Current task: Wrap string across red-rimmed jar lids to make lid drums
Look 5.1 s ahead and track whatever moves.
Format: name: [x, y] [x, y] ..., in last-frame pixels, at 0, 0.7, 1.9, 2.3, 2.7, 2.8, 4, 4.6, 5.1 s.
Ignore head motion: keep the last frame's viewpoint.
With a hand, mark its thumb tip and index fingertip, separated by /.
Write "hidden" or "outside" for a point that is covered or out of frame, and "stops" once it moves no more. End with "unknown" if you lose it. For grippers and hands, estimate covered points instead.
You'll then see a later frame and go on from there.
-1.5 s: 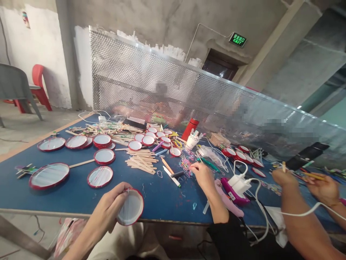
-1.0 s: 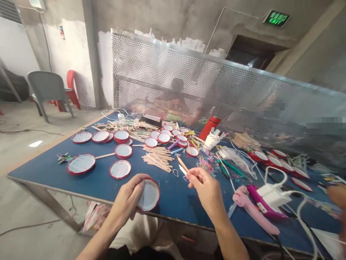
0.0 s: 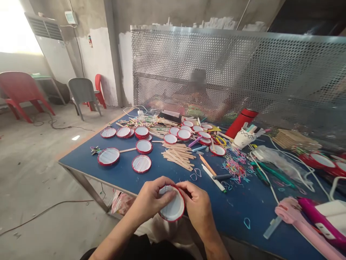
red-rimmed white jar lid: [171, 203] [169, 206] [168, 210] [167, 204] [169, 210] [169, 212] [170, 201] [168, 197] [168, 196]
red elastic string: [177, 186] [176, 187] [175, 190] [174, 188] [181, 190] [178, 191] [176, 203] [172, 200] [171, 200]
left hand: [174, 191]/[176, 190] [175, 195]/[176, 180] [174, 197]/[174, 194] [173, 191]/[170, 193] [174, 199]/[174, 198] [174, 201]/[174, 198] [171, 187]/[169, 190] [169, 183]/[171, 183] [169, 187]/[171, 182]
right hand: [176, 186]/[172, 190] [175, 184]/[179, 193] [173, 189]/[178, 199] [175, 186]/[176, 193] [185, 181]/[187, 188] [178, 185]/[184, 194] [179, 215]/[176, 220] unknown

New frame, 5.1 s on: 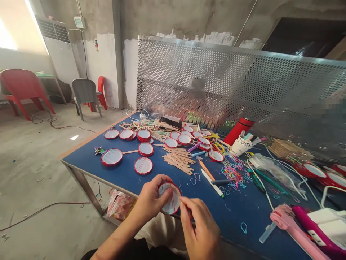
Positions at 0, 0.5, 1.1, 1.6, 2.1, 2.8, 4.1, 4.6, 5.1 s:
red-rimmed white jar lid: [169, 198] [167, 202] [166, 202] [169, 200] [171, 201] [167, 206] [167, 210] [168, 211] [160, 209]
red elastic string: [173, 201] hidden hidden [173, 204] [175, 206] [170, 210] [169, 213] [170, 215] [162, 213]
light blue elastic string: hidden hidden hidden hidden [193, 178] [172, 190] [175, 195] hidden hidden
left hand: [171, 189]/[172, 184] [168, 183]/[170, 190] [166, 183]/[166, 190] [175, 186]/[171, 191] [179, 195]/[172, 191] [171, 196]/[175, 184] [172, 200]/[170, 197] [174, 202]/[174, 200] [171, 202]/[170, 193]
right hand: [182, 205]/[177, 202] [174, 189]/[168, 192] [171, 189]/[166, 191] [210, 190]/[204, 189] [195, 180]/[192, 183] [177, 186]/[177, 193] [177, 192]/[176, 198] [176, 187]/[174, 194] [174, 189]/[171, 193]

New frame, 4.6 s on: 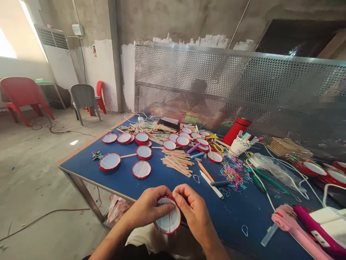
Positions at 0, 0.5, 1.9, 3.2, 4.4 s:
red-rimmed white jar lid: [167, 216] [159, 214] [166, 206] [166, 201] [167, 208]
red elastic string: [169, 220] [161, 218] [170, 210] [170, 204] hidden
left hand: [173, 206]/[173, 204] [170, 207]/[169, 197] [169, 192]/[165, 192] [166, 189]/[163, 191] [168, 197]/[173, 196]
right hand: [174, 191]/[173, 198] [172, 192]/[169, 197] [182, 206]/[177, 209] [190, 213]/[187, 216] [175, 200]/[174, 205]

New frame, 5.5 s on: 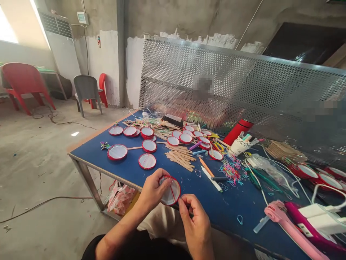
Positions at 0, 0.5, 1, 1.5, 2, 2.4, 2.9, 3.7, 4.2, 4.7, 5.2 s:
red-rimmed white jar lid: [170, 191] [172, 197] [172, 196] [173, 198] [172, 202] [172, 203] [172, 203] [175, 195] [178, 190] stops
red elastic string: [173, 193] [175, 201] [176, 199] [175, 201] [173, 204] [173, 205] [174, 205] [180, 197] [182, 192] [180, 195] [183, 193]
left hand: [170, 178]/[170, 181] [174, 187]/[173, 180] [172, 183]/[174, 185] [172, 185]/[172, 187] [174, 188]/[170, 189] [175, 189]/[170, 189] [173, 189]/[170, 190] [174, 180]/[171, 178] [174, 181]/[175, 174] [171, 180]/[177, 177] [171, 175]/[171, 172]
right hand: [182, 200]/[178, 205] [180, 188]/[174, 187] [182, 188]/[177, 189] [177, 190]/[175, 188] [176, 201]/[176, 193] [178, 203]/[179, 193] [177, 203]/[180, 196] [181, 187]/[179, 183] [186, 184]/[184, 178] [186, 186]/[182, 181] [189, 185]/[186, 180]

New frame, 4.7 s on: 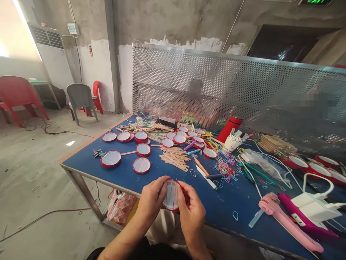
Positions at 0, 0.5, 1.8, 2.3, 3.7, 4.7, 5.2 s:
red-rimmed white jar lid: [171, 195] [172, 193] [178, 191] [177, 192] [174, 195] [170, 201] [170, 210]
red elastic string: [175, 197] [177, 195] [183, 192] [182, 193] [179, 196] [173, 203] [171, 212]
light blue elastic string: [171, 194] [174, 192] [179, 190] [178, 190] [175, 193] hidden hidden
left hand: [165, 183]/[171, 180] [165, 178]/[165, 175] [165, 202]/[173, 178] [166, 204]/[172, 179] [165, 190]/[170, 182] [165, 187]/[165, 190] [166, 190]/[169, 195]
right hand: [180, 188]/[176, 183] [182, 187]/[181, 182] [187, 183]/[184, 179] [186, 183]/[184, 179] [185, 188]/[181, 183] [177, 193]/[174, 183] [181, 184]/[175, 198]

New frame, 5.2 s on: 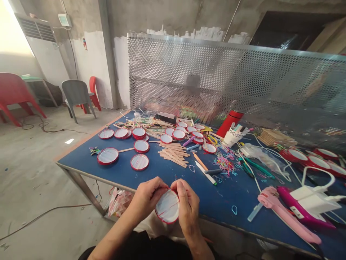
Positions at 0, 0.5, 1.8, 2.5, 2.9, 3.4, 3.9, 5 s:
red-rimmed white jar lid: [168, 207] [166, 209] [167, 205] [166, 205] [166, 205] [166, 205] [169, 198] [147, 168]
red elastic string: [169, 209] [167, 211] [167, 208] [167, 209] [166, 208] [167, 208] [169, 201] [149, 168]
left hand: [164, 186]/[168, 192] [163, 187]/[166, 193] [161, 186]/[165, 191] [161, 185]/[166, 191] [161, 185]/[165, 190] [161, 186]/[166, 191] [161, 183]/[162, 186] [165, 202]/[169, 203]
right hand: [180, 181]/[173, 194] [182, 181]/[177, 199] [181, 189]/[171, 194] [180, 188]/[174, 186] [178, 189]/[173, 182] [178, 189]/[174, 184] [177, 186]/[177, 181] [166, 155]/[166, 157]

